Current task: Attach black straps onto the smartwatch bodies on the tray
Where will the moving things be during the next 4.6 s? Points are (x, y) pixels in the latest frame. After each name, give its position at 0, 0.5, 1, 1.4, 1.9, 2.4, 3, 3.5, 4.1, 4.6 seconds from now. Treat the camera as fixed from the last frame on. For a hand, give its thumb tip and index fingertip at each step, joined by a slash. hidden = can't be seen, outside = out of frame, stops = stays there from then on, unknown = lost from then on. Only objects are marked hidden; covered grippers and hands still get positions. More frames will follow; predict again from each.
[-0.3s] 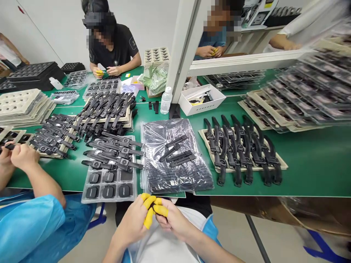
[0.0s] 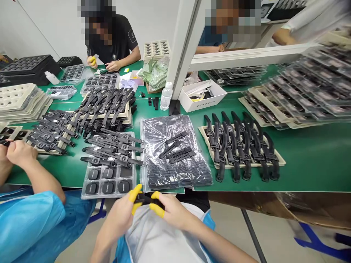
black smartwatch with straps: (146, 199) (126, 176) (126, 172) stops
black smartwatch body: (108, 173) hidden hidden hidden (104, 174) (150, 190) (151, 194) (153, 194) (147, 194) (103, 186)
pair of black watch straps: (182, 157) (182, 157) (182, 157) (184, 157) (215, 163) (161, 201) (161, 205) (164, 205) (165, 206) (132, 195)
left hand: (131, 203)/(140, 185) (110, 171)/(116, 172) (101, 178)/(107, 173) (102, 178)/(105, 173) (102, 177)/(104, 174) (146, 196)/(156, 184) (145, 198)/(155, 185) (149, 200)/(157, 184) (149, 199)/(150, 186) (110, 182)/(108, 180)
right hand: (150, 206)/(151, 206) (143, 180)/(142, 178) (179, 161)/(181, 152) (188, 157)/(195, 154) (213, 156)/(216, 158) (156, 193)/(154, 195) (154, 197)/(154, 203) (156, 194)/(158, 200) (156, 193)/(157, 200) (153, 206)/(159, 210)

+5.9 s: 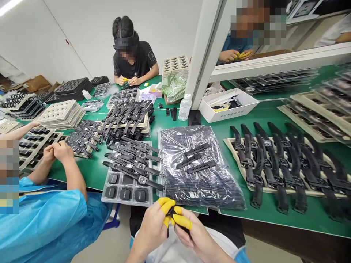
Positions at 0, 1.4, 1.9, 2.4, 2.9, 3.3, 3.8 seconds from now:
black smartwatch body: (170, 212) (155, 207) (129, 179) stops
black smartwatch body: (114, 178) (114, 178) hidden hidden hidden hidden (117, 187)
pair of black watch straps: (183, 226) (171, 213) (120, 176) (118, 173) (116, 170) stops
pair of black watch straps: (201, 167) (201, 167) (201, 167) (202, 170) (204, 172) (205, 171) (226, 180)
left hand: (164, 216)/(175, 202) (147, 210)/(152, 206) (118, 183)/(120, 186) (122, 175)/(122, 176) (114, 179)/(115, 177) (111, 183)/(113, 180) (120, 190)/(120, 185)
right hand: (174, 212)/(171, 219) (172, 219)/(172, 220) (209, 180)/(211, 169) (209, 178)/(210, 166) (216, 179)/(214, 169) (220, 178)/(215, 172) (233, 179)/(228, 175)

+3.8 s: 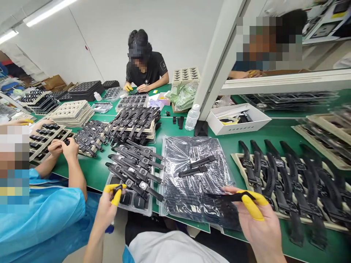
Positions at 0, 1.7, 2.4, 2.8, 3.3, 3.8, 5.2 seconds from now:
black smartwatch body: (117, 188) (169, 226) (171, 218) (173, 220) (174, 223) (164, 214) (174, 225)
pair of black watch straps: (231, 197) hidden (182, 240) (184, 241) (186, 246) (182, 237) (184, 237)
left hand: (120, 192)/(120, 187) (167, 230)/(175, 218) (161, 225)/(177, 211) (166, 223)/(179, 213) (172, 231)/(180, 221) (164, 213)/(163, 208) (171, 231)/(181, 217)

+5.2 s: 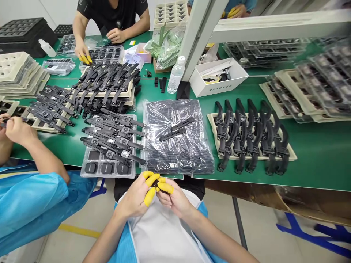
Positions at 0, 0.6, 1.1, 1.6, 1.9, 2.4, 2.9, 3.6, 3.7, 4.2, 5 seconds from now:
black smartwatch body: (155, 183) (153, 186) (153, 187) (154, 187) (154, 189) (131, 181) (94, 157) (92, 154) stops
black smartwatch body: (123, 169) (123, 169) (123, 169) (123, 169) (123, 169) (123, 169) (123, 169) (123, 169) (123, 169) (121, 168) (151, 179)
pair of black watch straps: (163, 190) hidden hidden (164, 192) (165, 193) (150, 180) (120, 167) (83, 151) stops
pair of black watch straps: (173, 134) (173, 134) (173, 134) (173, 134) (173, 134) (173, 134) (172, 136) (172, 137) (173, 139) (173, 137) (160, 197)
left hand: (152, 188)/(161, 176) (148, 191)/(159, 182) (149, 192)/(156, 186) (153, 196)/(154, 189) (155, 196)/(157, 189) (118, 182)/(120, 185) (81, 159)/(87, 159) (122, 180)/(123, 180) (123, 183)/(125, 184) (122, 173)/(121, 174) (146, 184)/(156, 173)
right hand: (158, 182)/(159, 187) (153, 186)/(156, 189) (152, 188)/(156, 190) (154, 187)/(158, 193) (155, 189)/(158, 197) (160, 185)/(156, 181) (177, 140)/(179, 132) (179, 138)/(180, 131) (179, 138)/(179, 132) (183, 137)/(180, 137) (156, 187)/(153, 190)

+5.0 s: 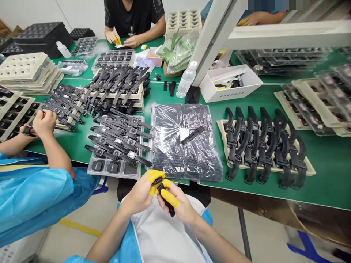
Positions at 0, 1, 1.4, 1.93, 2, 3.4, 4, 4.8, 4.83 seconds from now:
black smartwatch body: (157, 181) (157, 184) (156, 186) (144, 180) (132, 174) (159, 186) (127, 176) (129, 169) (129, 169)
pair of black watch straps: (167, 200) (170, 202) (169, 203) (160, 187) (149, 185) hidden (142, 179) (115, 161) (115, 161)
left hand: (152, 186)/(163, 176) (153, 190)/(161, 178) (153, 192)/(163, 180) (145, 182)/(144, 177) (135, 176)/(134, 171) (154, 193)/(164, 182) (111, 176)/(122, 174) (106, 173)/(108, 171) (106, 174)/(109, 171)
right hand: (163, 190)/(159, 193) (159, 184)/(161, 193) (160, 188)/(160, 196) (160, 189)/(159, 200) (158, 191)/(159, 201) (157, 188)/(160, 192) (153, 186)/(150, 186) (188, 140)/(189, 135) (191, 137)/(192, 134)

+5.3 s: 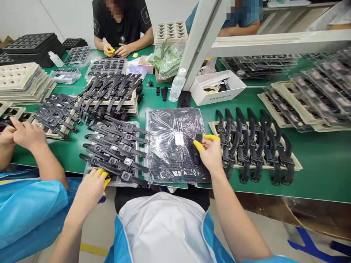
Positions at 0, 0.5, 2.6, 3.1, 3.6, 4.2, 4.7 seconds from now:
black smartwatch body: (108, 178) (150, 180) (140, 193) (154, 192) (152, 196) (153, 194) (148, 198)
pair of black watch straps: (198, 147) (158, 199) hidden hidden (163, 208) (163, 204) (160, 207)
left hand: (99, 182)/(103, 181) (144, 185)/(154, 173) (149, 191)/(147, 182) (153, 194)/(159, 179) (145, 198)/(158, 185) (152, 199)/(159, 185) (149, 203)/(155, 188)
right hand: (194, 141)/(202, 139) (152, 193)/(150, 192) unknown

